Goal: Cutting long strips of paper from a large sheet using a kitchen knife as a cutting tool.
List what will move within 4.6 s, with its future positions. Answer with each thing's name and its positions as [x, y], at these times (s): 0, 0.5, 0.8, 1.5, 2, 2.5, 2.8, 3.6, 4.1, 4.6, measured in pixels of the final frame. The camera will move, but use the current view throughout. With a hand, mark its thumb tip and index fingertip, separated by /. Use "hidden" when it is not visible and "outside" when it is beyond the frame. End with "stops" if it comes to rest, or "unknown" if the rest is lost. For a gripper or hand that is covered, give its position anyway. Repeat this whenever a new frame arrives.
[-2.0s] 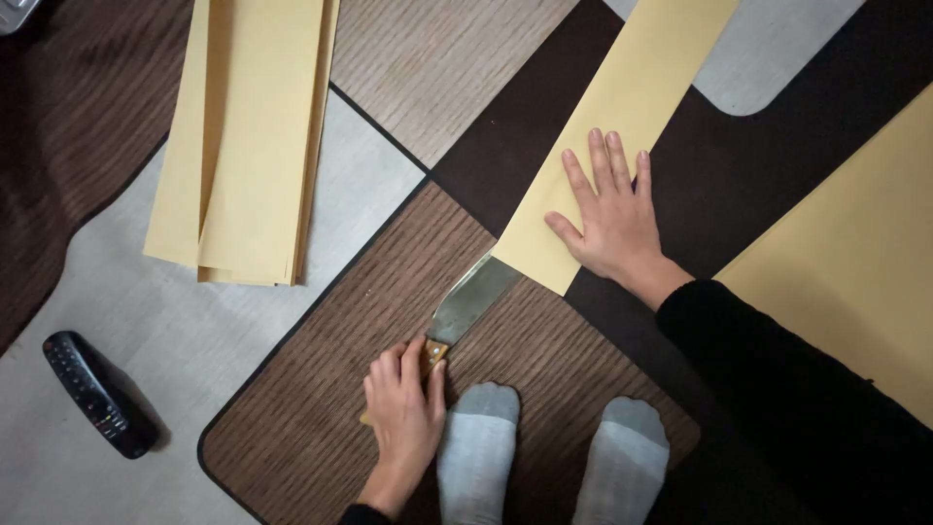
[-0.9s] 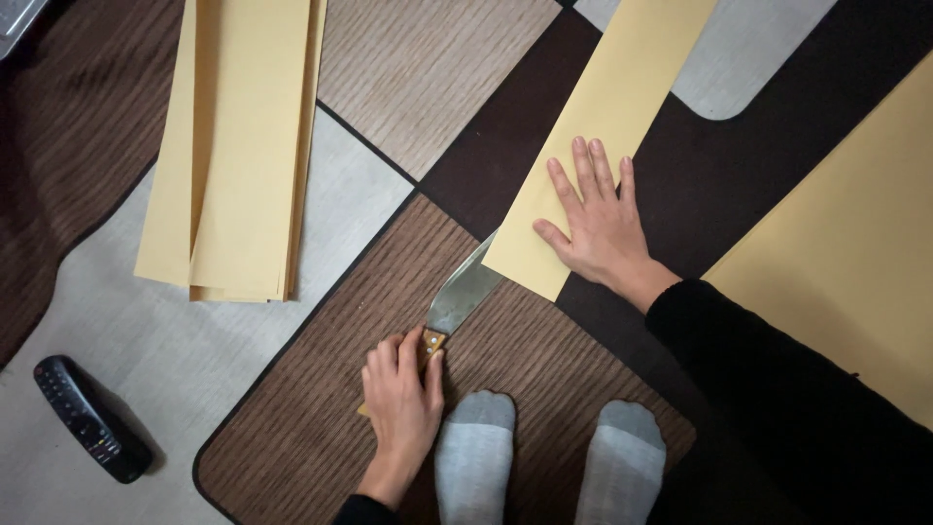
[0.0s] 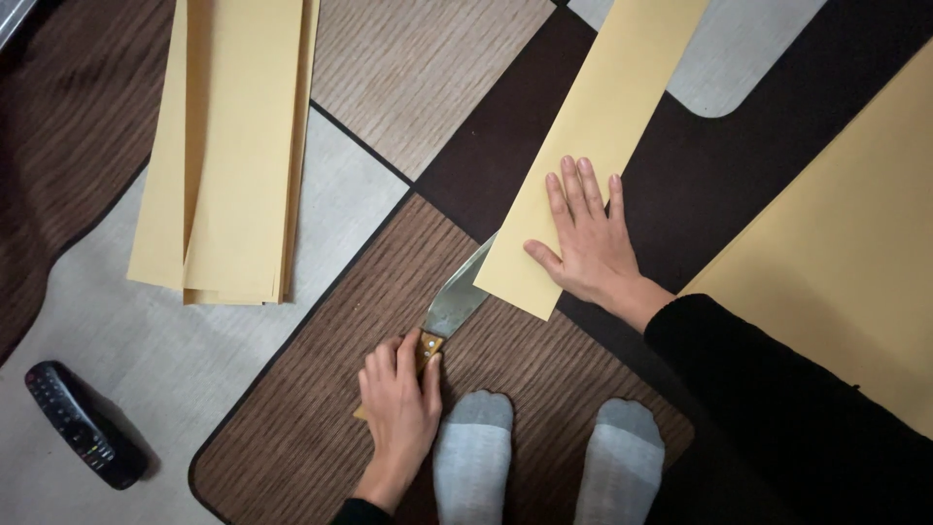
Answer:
kitchen knife with wooden handle: [449, 309] [457, 286] [462, 275] [463, 280] [470, 255] [478, 223] [478, 223] [464, 221] [467, 230] [473, 215]
long folded yellow paper strip: [595, 139] [599, 138] [597, 140] [596, 142] [600, 136] [602, 128] [601, 114] [586, 117] stops
left hand: [436, 359]/[412, 330] [445, 333]/[423, 304] [451, 320]/[433, 296] [450, 326]/[427, 298] [457, 299]/[438, 276] [483, 283]/[478, 246] [522, 293]/[521, 255] [449, 267]/[416, 230] [450, 281]/[428, 253] [456, 265]/[433, 238]
right hand: [531, 241]/[556, 174] [530, 242]/[557, 176] [525, 245]/[550, 179] [528, 262]/[552, 194] [523, 263]/[547, 194] [522, 258]/[545, 192] [538, 189]/[552, 150] [554, 101]/[581, 42] [560, 98]/[589, 39] [564, 93]/[589, 39]

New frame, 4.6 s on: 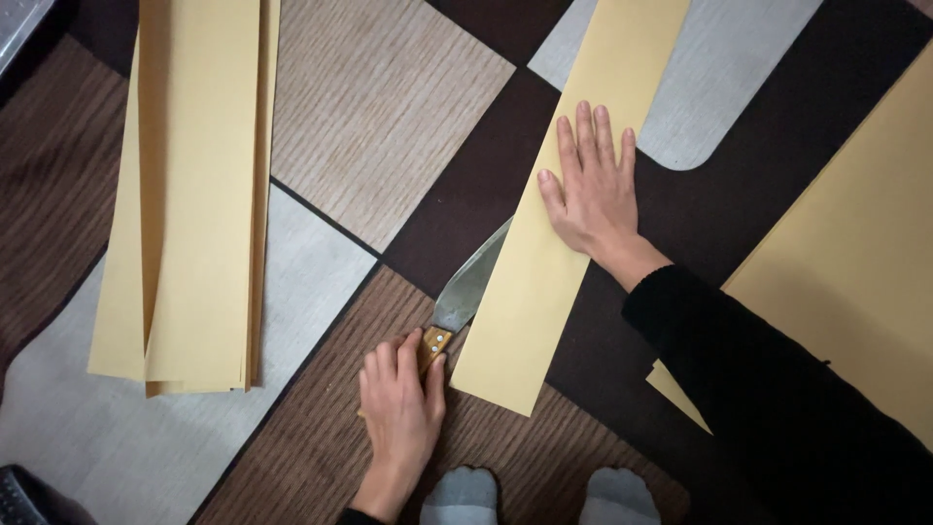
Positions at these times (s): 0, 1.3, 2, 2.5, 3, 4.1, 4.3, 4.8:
kitchen knife with wooden handle: [456, 303] [459, 302] [468, 274] [476, 246] [482, 222] [495, 207] [499, 194] [498, 191]
long folded yellow paper strip: [569, 194] [573, 199] [574, 199] [579, 191] [581, 186] [586, 193] [585, 193] [589, 186]
left hand: [440, 358]/[415, 329] [441, 358]/[417, 328] [452, 324]/[430, 297] [457, 298]/[435, 267] [467, 271]/[446, 246] [475, 257]/[457, 230] [480, 245]/[461, 218] [525, 281]/[525, 244]
right hand: [545, 173]/[568, 117] [542, 196]/[571, 140] [542, 200]/[573, 140] [541, 198]/[575, 137] [537, 195]/[570, 138] [532, 214]/[567, 159] [530, 214]/[566, 159] [551, 186]/[566, 156]

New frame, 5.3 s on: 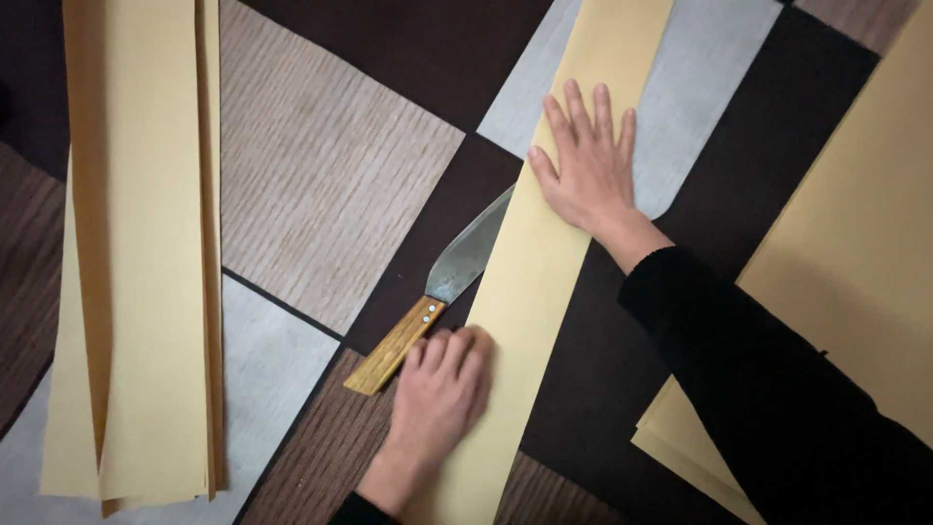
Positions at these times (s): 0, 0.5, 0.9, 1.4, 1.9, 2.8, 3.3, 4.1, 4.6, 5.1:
kitchen knife with wooden handle: [450, 276] [456, 287] [457, 281] [462, 253] [475, 211] [478, 198] [485, 173] [500, 126] [504, 119] [510, 95]
long folded yellow paper strip: [536, 251] [538, 252] [536, 250] [534, 244] [536, 241] [537, 237] [539, 233] [537, 232] [539, 228] [543, 222]
left hand: [484, 369]/[480, 330] [439, 346]/[418, 311] [442, 339]/[420, 305] [446, 310]/[425, 276] [462, 267]/[441, 236] [464, 255]/[443, 226] [470, 232]/[449, 202] [480, 190]/[459, 162] [482, 186]/[462, 159] [486, 164]/[466, 138]

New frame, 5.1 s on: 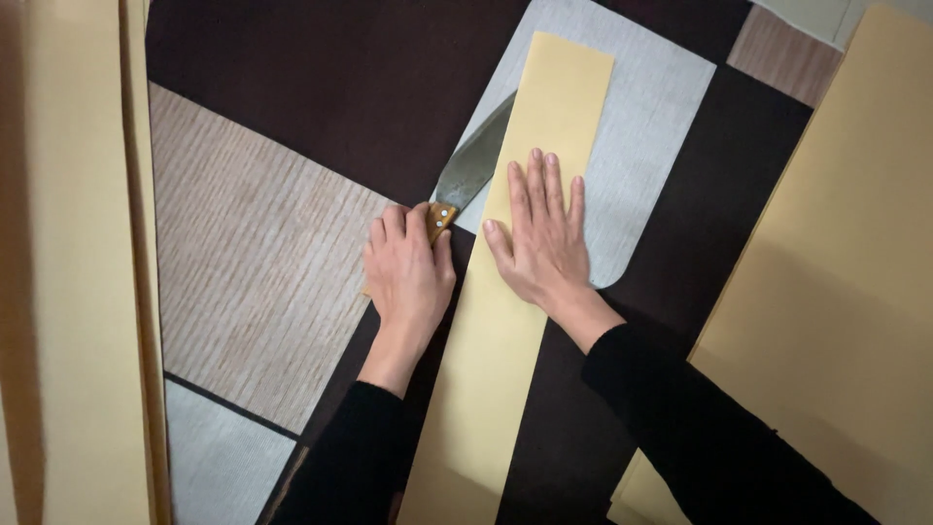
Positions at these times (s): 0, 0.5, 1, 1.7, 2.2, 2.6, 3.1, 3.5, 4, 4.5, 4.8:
kitchen knife with wooden handle: [459, 182] [462, 158] [466, 135] [457, 146] [414, 260] stops
long folded yellow paper strip: [515, 277] [511, 276] [509, 274] [515, 290] [515, 290] [515, 290] [511, 297] [489, 326] [390, 395] outside outside
left hand: [447, 236]/[425, 211] [451, 216]/[427, 187] [456, 192]/[430, 163] [446, 207]/[419, 178] [410, 402]/[370, 353] outside/[402, 466] outside/[429, 504] outside outside outside outside
right hand: [491, 222]/[514, 167] [487, 223]/[512, 168] [486, 223]/[508, 166] [526, 217]/[546, 157] [583, 292]/[608, 240] [576, 348]/[593, 309] [565, 351]/[583, 325] [548, 309]/[524, 322] [447, 322]/[445, 267] [158, 374]/[181, 321] [156, 492]/[204, 394]

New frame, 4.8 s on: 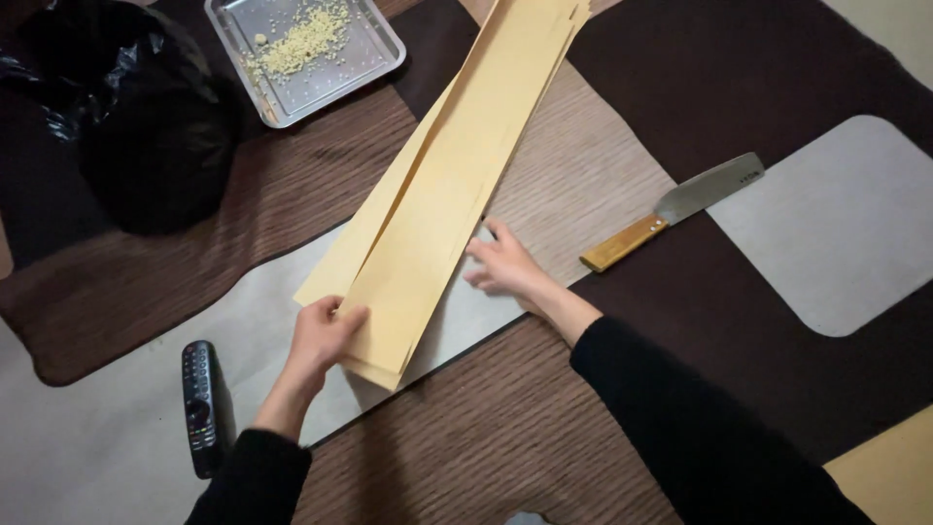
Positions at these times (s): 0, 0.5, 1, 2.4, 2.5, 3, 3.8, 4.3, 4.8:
long folded yellow paper strip: [459, 182] [512, 172] stops
large yellow paper sheet: [892, 470] [892, 470] [892, 470] outside outside outside [911, 409] [874, 398] [852, 388]
left hand: [363, 307]/[356, 309] [397, 256]/[374, 231] [779, 371]/[799, 302] [815, 436]/[805, 436] [807, 431]/[791, 428] [812, 376]/[797, 376] [594, 312]/[577, 314] [595, 302]/[601, 272] [625, 299]/[655, 253]
right hand: [467, 238]/[491, 220] [538, 252]/[535, 248] [755, 284]/[673, 265] outside outside outside [726, 430]/[761, 402] outside/[648, 523] outside

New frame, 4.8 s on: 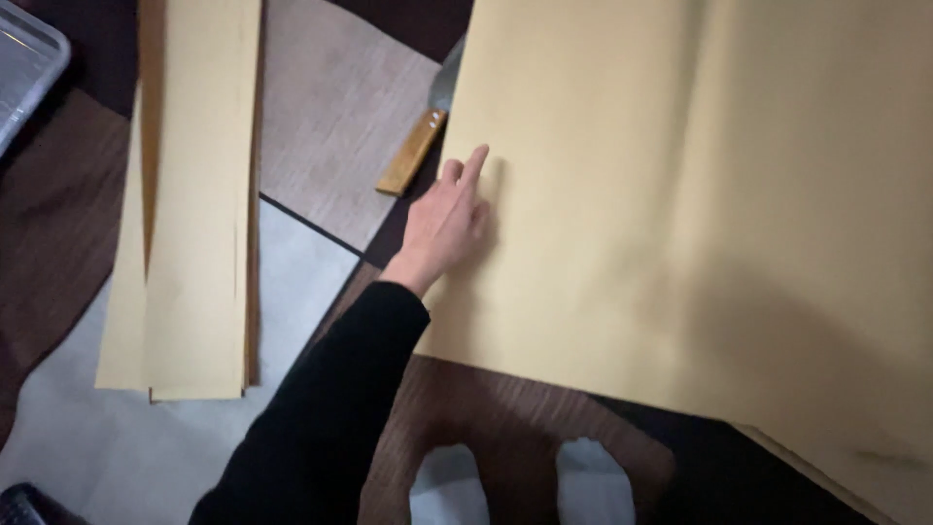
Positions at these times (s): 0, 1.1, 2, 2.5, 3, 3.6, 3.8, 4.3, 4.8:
kitchen knife with wooden handle: [433, 117] [433, 117] [455, 120] [367, 179] [390, 193] stops
large yellow paper sheet: [685, 197] [686, 154] [689, 190] [702, 171] [759, 186] [756, 196] [754, 199] [759, 210] [755, 236]
left hand: [474, 211]/[477, 151] [467, 211]/[466, 148] [441, 175]/[433, 128] [358, 259]/[349, 207] [479, 314]/[447, 275] [478, 317]/[466, 265] [496, 333]/[491, 263] [544, 337]/[545, 274] [531, 351]/[538, 292]
right hand: [566, 458]/[568, 465] [568, 419]/[570, 429] [579, 258]/[582, 197] [595, 262]/[598, 216] [600, 271]/[601, 224] [591, 286]/[579, 241] [586, 288]/[578, 244] [555, 260]/[567, 273] [568, 276]/[579, 286]

